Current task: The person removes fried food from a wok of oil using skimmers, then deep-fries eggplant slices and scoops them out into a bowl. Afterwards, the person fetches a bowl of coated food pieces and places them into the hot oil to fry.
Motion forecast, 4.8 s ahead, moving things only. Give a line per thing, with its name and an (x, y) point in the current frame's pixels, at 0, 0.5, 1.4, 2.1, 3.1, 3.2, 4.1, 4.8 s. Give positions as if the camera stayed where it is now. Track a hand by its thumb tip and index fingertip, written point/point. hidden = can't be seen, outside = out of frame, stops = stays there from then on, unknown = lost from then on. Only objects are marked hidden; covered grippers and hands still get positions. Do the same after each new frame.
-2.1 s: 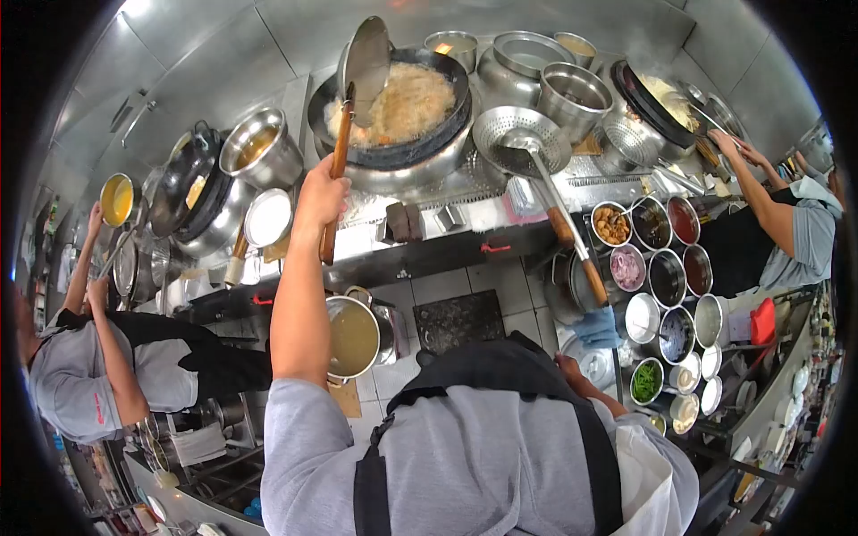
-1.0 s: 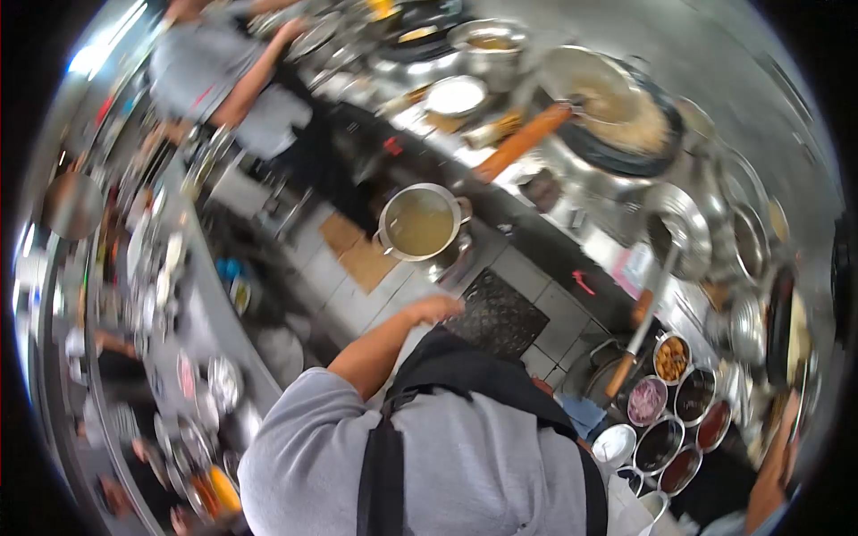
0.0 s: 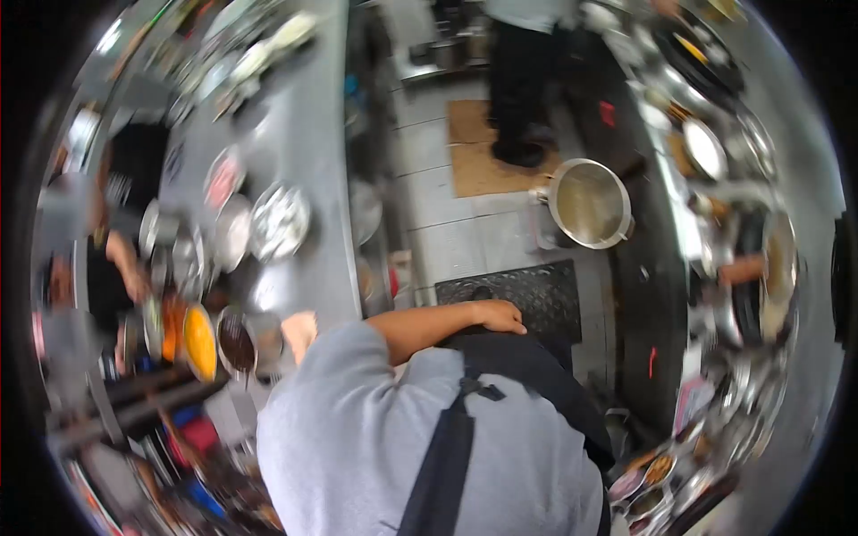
mesh skimmer with wooden handle: (775, 261) (775, 261) (775, 261) (775, 261) (783, 258) (795, 252) (784, 228) (788, 254)
long steel ladle: (677, 445) (677, 445) (677, 445) (677, 445) (731, 432) (755, 425) (786, 354) (793, 324)
batch of golden fried pieces: (770, 307) (770, 307) (770, 307) (770, 307) (770, 307) (770, 307) (770, 307) (791, 278)
left hand: (524, 334)/(519, 326) (640, 372)/(635, 368) (589, 324)/(581, 314) (598, 323)/(591, 317) (762, 276)/(766, 267) (763, 261)/(769, 251) (766, 248)/(769, 241) (780, 294)/(778, 293)
right hand: (567, 390)/(563, 392) (619, 435)/(611, 429) (654, 376)/(646, 373) (654, 378)/(646, 375) (693, 448)/(697, 447) (711, 437)/(716, 436) (772, 377)/(771, 380) (770, 346)/(771, 346)

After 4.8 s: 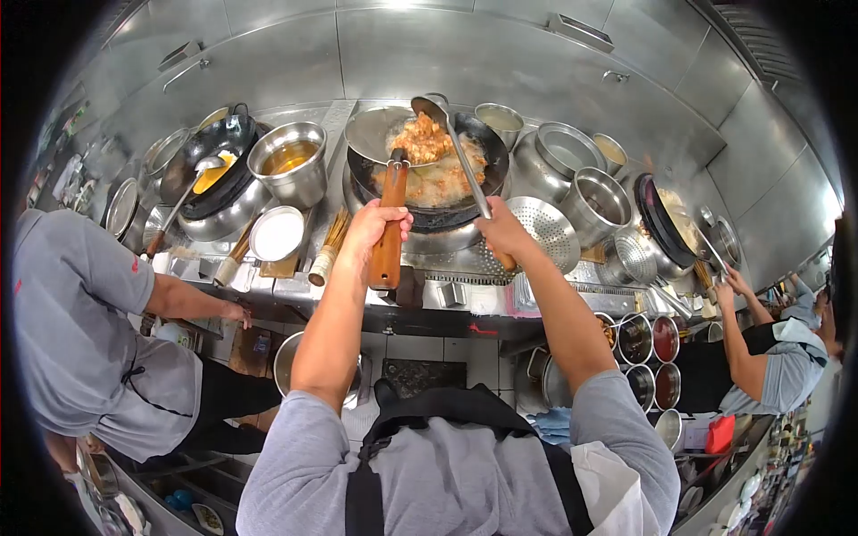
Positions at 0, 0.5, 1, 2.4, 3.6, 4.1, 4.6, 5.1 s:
mesh skimmer with wooden handle: (397, 141) (425, 134) (426, 148) (387, 96) (413, 167) (445, 166) (433, 156) (439, 118)
long steel ladle: (463, 161) (489, 102) (536, 156) (559, 167) (513, 159) (511, 200) (501, 178) (508, 127)
batch of golden fried pieces: (424, 138) (447, 132) (434, 143) (539, 240) stops
batch of golden fried pieces: (436, 184) (436, 184) (436, 184) (436, 184) (453, 170) (467, 162) (444, 151) (450, 113)
left hand: (406, 210)/(405, 211) (420, 220)/(415, 215) (422, 235)/(414, 224) (364, 216)/(365, 187) (394, 232)/(390, 225) (460, 215)/(459, 221) (457, 197)/(454, 211) (436, 223)/(434, 205)
right hand: (473, 220)/(478, 209) (503, 160)/(499, 153) (536, 225)/(545, 208) (579, 246)/(586, 219) (560, 192)/(551, 181) (513, 262)/(515, 242) (513, 251)/(515, 226) (503, 167)/(507, 165)

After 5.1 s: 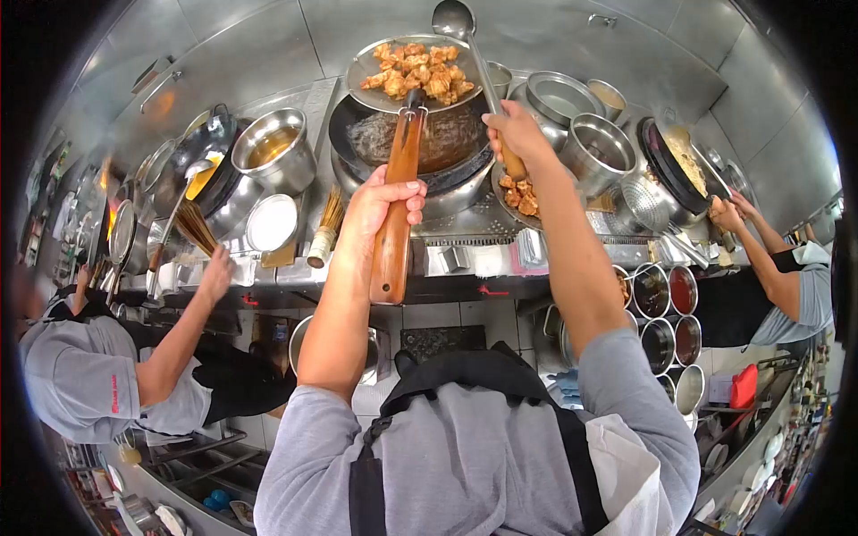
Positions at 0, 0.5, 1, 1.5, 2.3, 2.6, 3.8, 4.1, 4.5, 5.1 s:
mesh skimmer with wooden handle: (414, 80) (422, 103) (517, 118) (560, 135) (512, 94) (385, 68) (425, 72) (362, 53) (368, 116) (439, 91)
long steel ladle: (483, 78) (482, 99) (582, 182) (586, 233) (566, 225) (555, 224) stops
batch of golden fried pieces: (417, 72) (424, 92) (516, 110) (567, 174) hidden hidden hidden hidden hidden hidden
left hand: (415, 188)/(412, 170) (412, 204)/(410, 186) (474, 235)/(466, 209) (490, 239)/(491, 223) (462, 218)/(455, 197) (355, 190)/(350, 167) (394, 145)/(391, 138) (312, 151)/(314, 135) (332, 205)/(334, 191) (421, 149)/(422, 148)
right hand: (483, 120)/(488, 117) (486, 150)/(492, 136) (586, 244)/(588, 228) (586, 283)/(590, 267) (580, 299)/(587, 271) (568, 294)/(576, 275) (566, 373)/(561, 377) (574, 378)/(573, 380) (571, 384)/(567, 383) (563, 386)/(559, 392)

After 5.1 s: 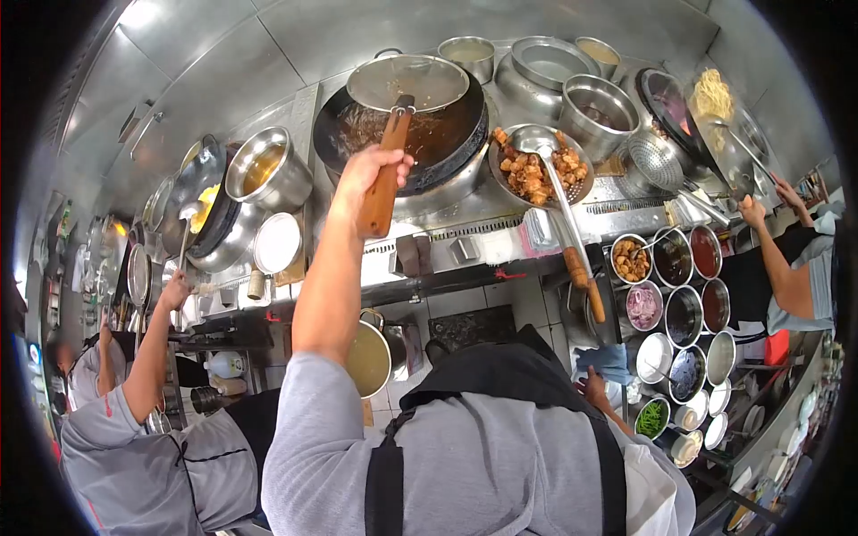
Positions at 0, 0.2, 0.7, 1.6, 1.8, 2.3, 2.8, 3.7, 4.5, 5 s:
mesh skimmer with wooden handle: (406, 86) (390, 78) (494, 47) (539, 33) (544, 28) (603, 94) stops
steel bowl of coated food: hidden hidden hidden hidden hidden hidden hidden outside outside (312, 513)
white flour-coated food pieces: hidden hidden hidden hidden hidden hidden hidden outside outside (310, 523)
left hand: (399, 150)/(402, 148) (385, 176)/(386, 169) (493, 150)/(490, 136) (531, 92)/(524, 88) (531, 95)/(526, 87) (631, 173)/(628, 171) (519, 320)/(518, 319) outside outside (329, 529)/(327, 524)
right hand: (591, 364)/(588, 370) (587, 367)/(586, 370) (580, 361)/(578, 364) (577, 389)/(575, 392) (577, 389)/(574, 395) (582, 369)/(579, 371) (543, 355)/(546, 357) (431, 428)/(435, 422) (446, 410)/(449, 404) (332, 525)/(309, 533)

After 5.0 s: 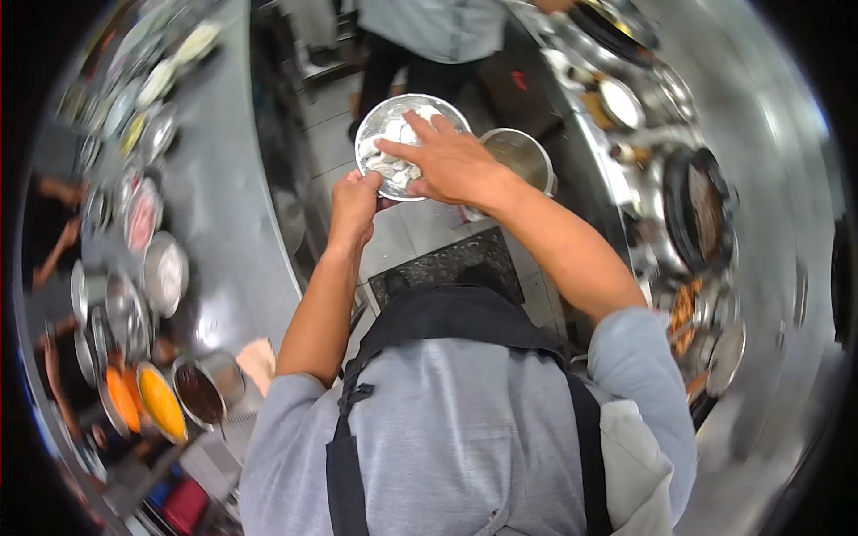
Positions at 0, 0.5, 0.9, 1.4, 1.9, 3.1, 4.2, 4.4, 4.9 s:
steel bowl of coated food: (412, 146) (633, 187) (716, 220) (712, 260) (720, 194) (709, 228) (700, 183) (692, 187) (701, 213)
white flour-coated food pieces: (399, 145) (624, 172) (721, 220) (710, 259) (716, 194) (706, 230) (688, 185) (682, 194) (741, 219)
left hand: (381, 175)/(386, 170) (607, 183)/(608, 186) (704, 216)/(703, 217) (701, 246)/(699, 248) (702, 187)/(702, 191) (696, 222)/(695, 222) (683, 181)/(683, 182) (673, 183)/(674, 184) (684, 207)/(683, 208)
right hand: (418, 182)/(388, 145) (619, 202)/(620, 177) (733, 239)/(739, 224) (717, 244)/(717, 229) (753, 212)/(752, 177) (718, 240)/(715, 228) (693, 210)/(695, 182) (689, 217)/(684, 192) (743, 228)/(743, 214)

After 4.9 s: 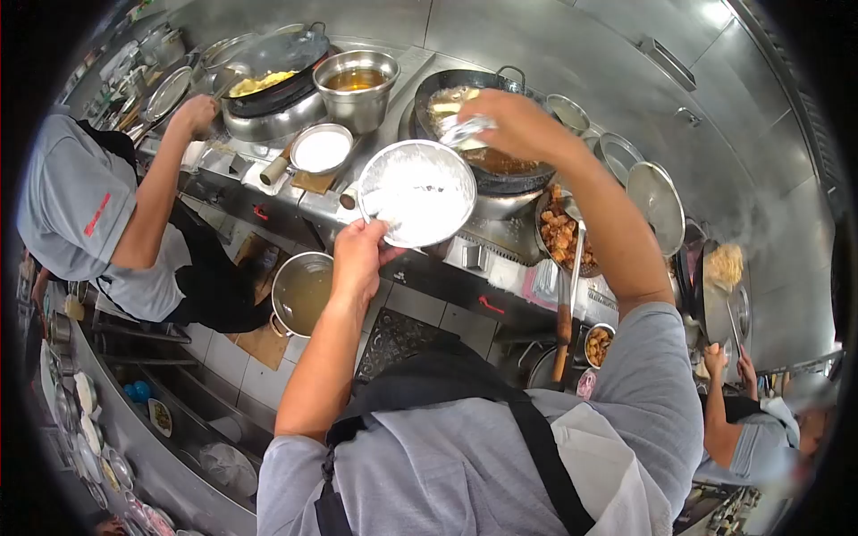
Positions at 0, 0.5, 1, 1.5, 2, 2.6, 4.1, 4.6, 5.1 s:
mesh skimmer with wooden handle: (656, 210) (656, 210) (656, 210) (656, 210) (656, 210) (656, 210) (675, 231) (675, 148) (526, 100)
steel bowl of coated food: (417, 193) (405, 206) (374, 201) (434, 224) (437, 213) (248, 313) hidden hidden hidden
white flour-coated food pieces: (465, 131) (488, 127) (488, 127) (488, 127) (488, 127) (488, 127) (488, 127) (488, 127) hidden
left hand: (386, 220)/(393, 216) (377, 236)/(385, 232) (349, 230)/(358, 225) (397, 244)/(402, 244) (405, 240)/(409, 236) (248, 353)/(252, 345) (648, 319)/(640, 332) (638, 256)/(634, 248) (449, 163)/(445, 163)
right hand: (480, 136)/(463, 122) (475, 61)/(461, 49) (395, 195)/(373, 171) (419, 246)/(392, 217) (503, 141)/(493, 121) (211, 239)/(199, 198) (685, 437)/(689, 417) (678, 423)/(682, 402) (634, 276)/(639, 267)

